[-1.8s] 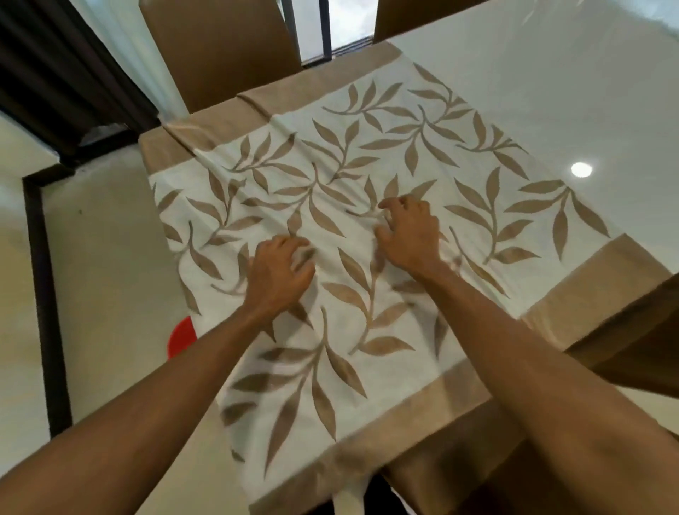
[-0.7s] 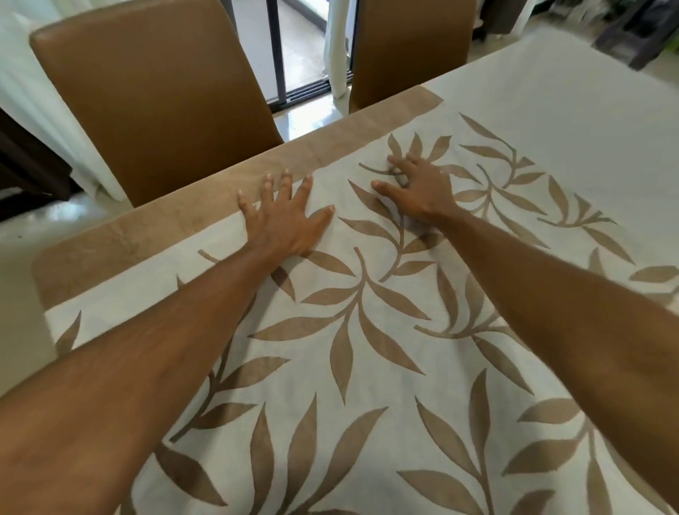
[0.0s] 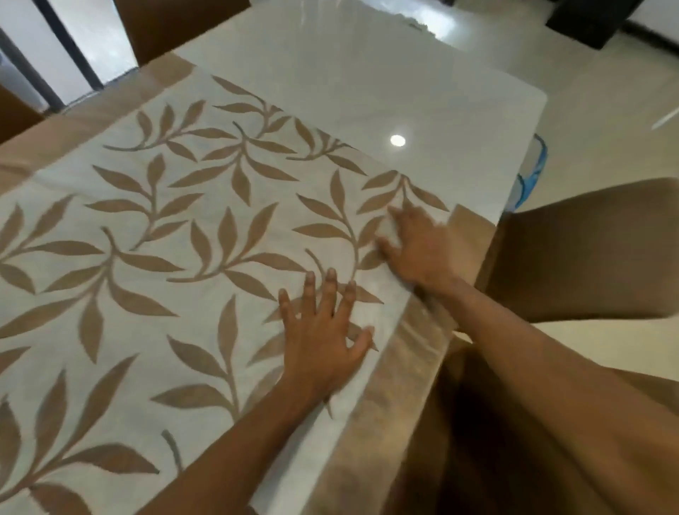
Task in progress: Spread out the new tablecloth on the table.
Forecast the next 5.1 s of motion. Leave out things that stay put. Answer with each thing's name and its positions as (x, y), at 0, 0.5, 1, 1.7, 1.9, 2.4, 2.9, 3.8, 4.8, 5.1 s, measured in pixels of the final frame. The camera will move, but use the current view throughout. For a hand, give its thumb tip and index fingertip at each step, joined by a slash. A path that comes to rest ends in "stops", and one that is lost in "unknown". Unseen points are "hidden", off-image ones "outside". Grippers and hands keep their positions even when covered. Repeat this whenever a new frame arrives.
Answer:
leaf-patterned tablecloth with brown border: (202, 287) (221, 305) (218, 338) (135, 391) (114, 414) outside outside outside outside outside
left hand: (369, 325)/(350, 282) (438, 361)/(415, 318) outside outside outside outside outside outside outside outside
right hand: (376, 232)/(387, 210) (417, 251)/(426, 218) outside/(181, 488) outside outside outside outside outside outside outside

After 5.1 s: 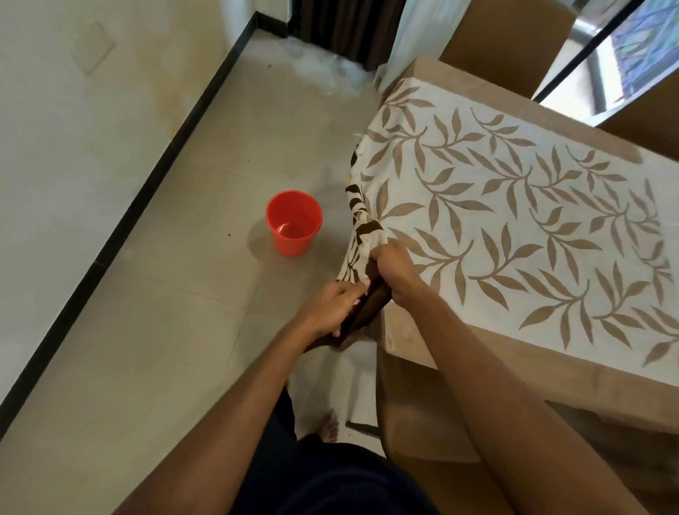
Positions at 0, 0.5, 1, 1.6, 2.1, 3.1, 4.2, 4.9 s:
leaf-patterned tablecloth with brown border: (499, 223) (556, 249) (541, 262) (518, 232) (513, 188) (512, 183) (530, 204) (555, 230)
left hand: (365, 279)/(363, 302) (397, 324)/(411, 270) (437, 281)/(426, 253) (456, 156)/(458, 139) (471, 113)/(487, 105) (522, 107)/(522, 94) (521, 106)/(517, 94) (568, 315)/(569, 281)
right hand: (377, 259)/(368, 255) (463, 267)/(439, 261) outside (483, 166)/(494, 132) (563, 108)/(553, 101) (571, 122)/(571, 126) (658, 219)/(668, 220) (639, 356)/(635, 362)

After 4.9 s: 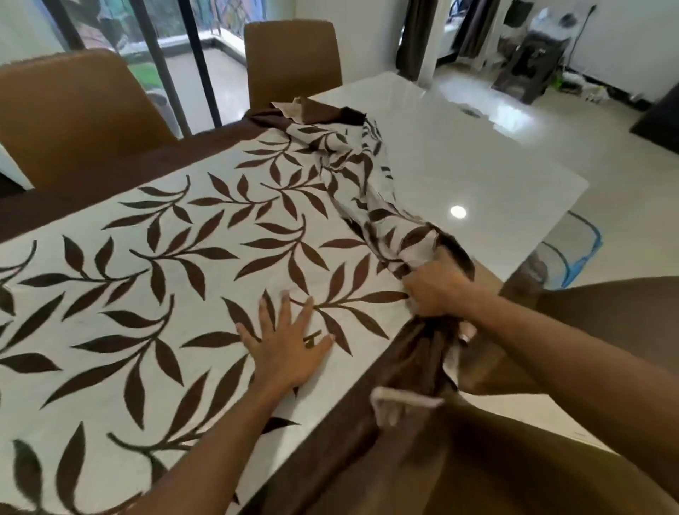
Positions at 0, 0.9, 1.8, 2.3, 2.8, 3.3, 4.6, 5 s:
leaf-patterned tablecloth with brown border: (244, 271) (290, 262) (412, 249) (397, 230) (449, 181) (453, 173) (397, 157) (392, 152)
left hand: (333, 330)/(308, 294) (334, 329)/(305, 293) (482, 284)/(460, 269) (473, 226)/(434, 227) (471, 221)/(441, 212) (484, 195)/(441, 209) (397, 114)/(378, 110) (392, 90)/(376, 86)
right hand: (410, 296)/(415, 298) (467, 285)/(462, 266) (528, 245)/(510, 225) (502, 206)/(493, 208) (518, 164)/(504, 152) (547, 150)/(537, 142) (396, 83)/(388, 82) (399, 67)/(391, 65)

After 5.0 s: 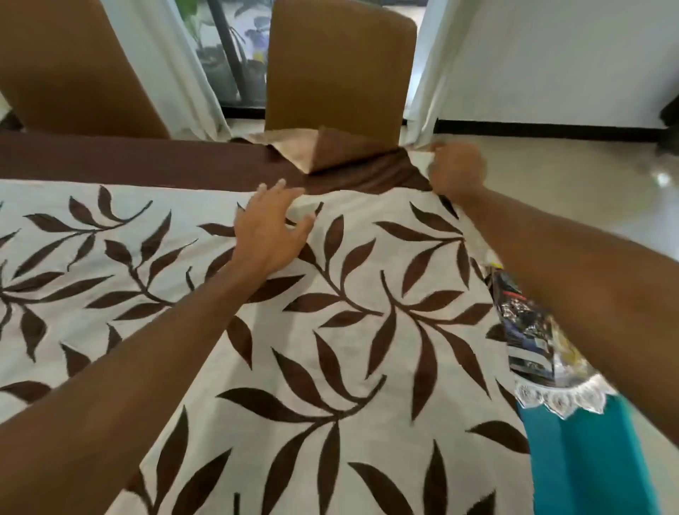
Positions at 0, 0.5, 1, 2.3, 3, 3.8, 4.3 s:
leaf-patterned tablecloth with brown border: (239, 313) (263, 308) (287, 316) (253, 321) (283, 308) (271, 310) (267, 296)
left hand: (314, 211)/(302, 186) (345, 222)/(316, 192) (335, 197)/(325, 177) (284, 154)/(287, 172) (336, 182)/(303, 178) (375, 218)/(352, 186) (379, 200)/(356, 172)
right hand: (440, 161)/(433, 147) (415, 201)/(426, 208) (405, 195)/(401, 198) (351, 170)/(348, 174) (522, 105)/(530, 102) (444, 169)/(440, 150) (433, 145)/(436, 131)

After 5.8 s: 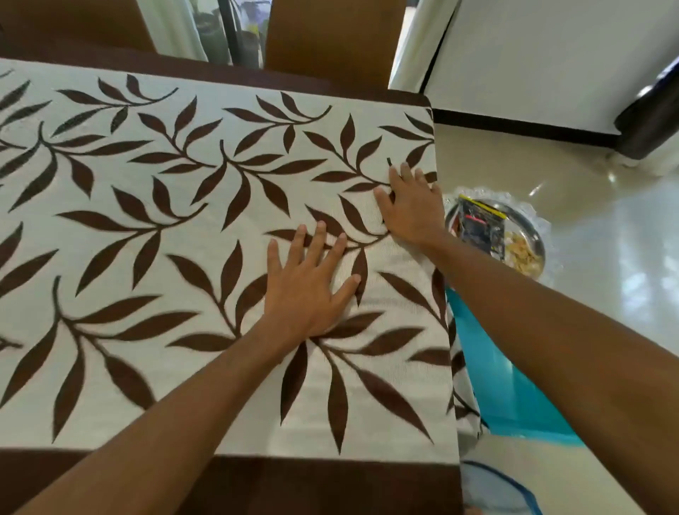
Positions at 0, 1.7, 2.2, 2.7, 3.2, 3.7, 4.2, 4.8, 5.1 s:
leaf-patterned tablecloth with brown border: (191, 265) (233, 300) (231, 301) (229, 303) (139, 206) stops
left hand: (355, 272)/(342, 231) (438, 429)/(414, 362) (431, 423)/(412, 361) (428, 421)/(409, 358) outside/(390, 486) outside/(123, 485) outside outside outside
right hand: (380, 188)/(395, 166) (445, 438)/(439, 424) unknown

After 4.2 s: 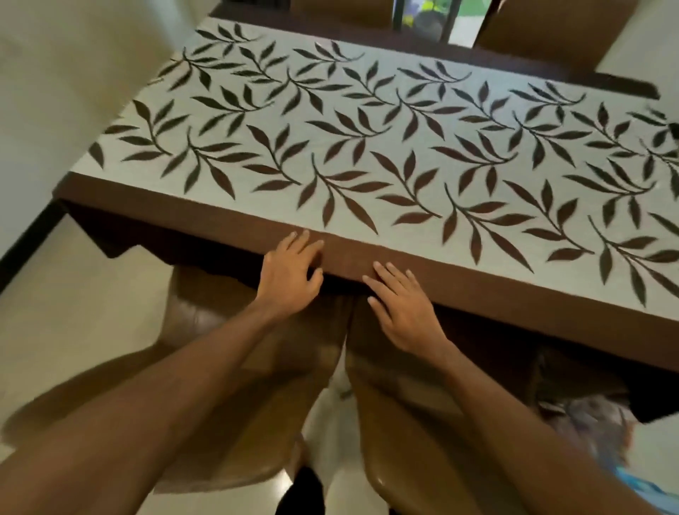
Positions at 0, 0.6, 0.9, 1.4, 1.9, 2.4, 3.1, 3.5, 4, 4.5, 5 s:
leaf-patterned tablecloth with brown border: (377, 154) (377, 154) (377, 154) (377, 154) (196, 85) (232, 74) (269, 59) (303, 92) (353, 149) stops
left hand: (322, 267)/(319, 241) (214, 215)/(212, 201) (160, 182)/(151, 157) (89, 173)/(84, 150) (86, 127)/(97, 127) (153, 47)/(158, 56) (230, 9)/outside outside/(228, 7) (209, 30)/(221, 25) (147, 144)/(164, 132) (109, 180)/(122, 160)
right hand: (372, 295)/(367, 275) (232, 227)/(239, 205) (196, 183)/(211, 167) (86, 185)/(113, 165) (123, 125)/(151, 114) (179, 73)/(205, 70) (244, 17)/(267, 18) (214, 26)/(230, 25) (228, 118)/(251, 124) (139, 174)/(156, 165) (166, 194)/(192, 185)

